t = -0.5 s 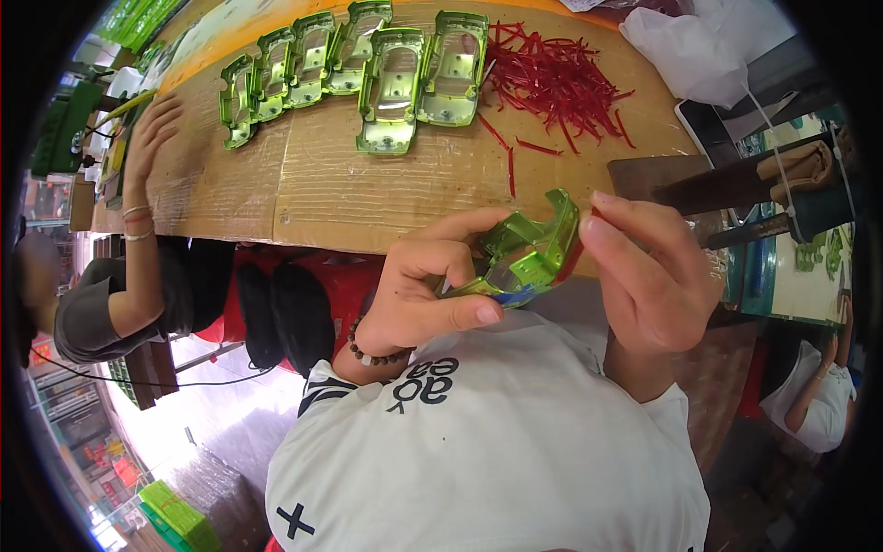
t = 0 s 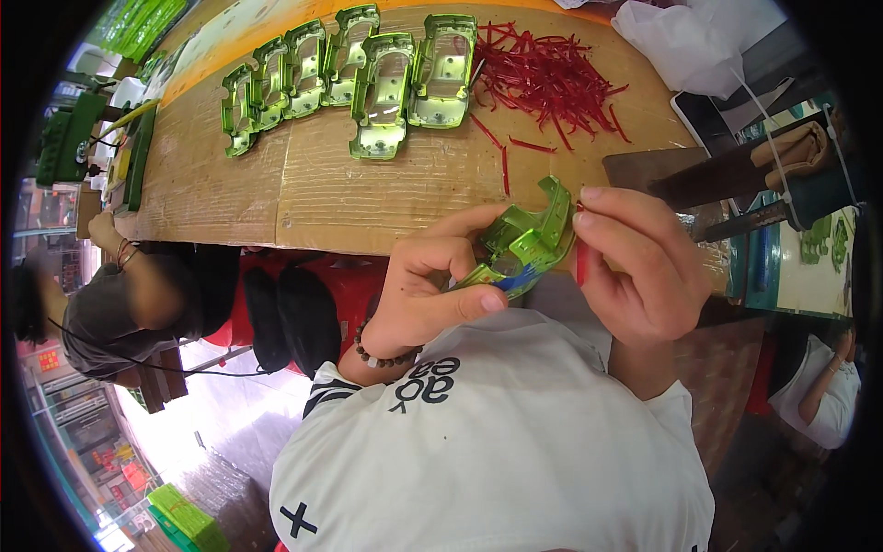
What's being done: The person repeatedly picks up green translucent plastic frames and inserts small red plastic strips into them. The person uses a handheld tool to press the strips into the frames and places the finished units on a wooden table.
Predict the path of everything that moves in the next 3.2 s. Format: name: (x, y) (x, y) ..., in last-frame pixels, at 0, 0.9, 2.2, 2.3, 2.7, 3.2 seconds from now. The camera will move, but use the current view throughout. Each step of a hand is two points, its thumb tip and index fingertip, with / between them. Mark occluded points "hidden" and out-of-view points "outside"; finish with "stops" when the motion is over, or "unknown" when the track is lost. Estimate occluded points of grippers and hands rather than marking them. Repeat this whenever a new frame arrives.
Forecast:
green translucent plastic car frame: (521, 246) (500, 229) (375, 188) (384, 191) (379, 206) (439, 225)
small red plastic strip: (581, 257) (532, 237) hidden hidden hidden hidden
small red plastic strip: (505, 170) (505, 170) (505, 170) (505, 170) (506, 159) (514, 198)
left hand: (500, 301)/(461, 295) (490, 289)/(457, 289) (326, 216)/(367, 157) (330, 227)/(371, 167) (349, 253)/(383, 219) (418, 284)/(417, 287)
right hand: (578, 223)/(587, 210) (528, 255)/(543, 212) (568, 166)/(557, 152) (547, 152)/(542, 147) (529, 178)/(531, 161) (537, 196)/(518, 173)

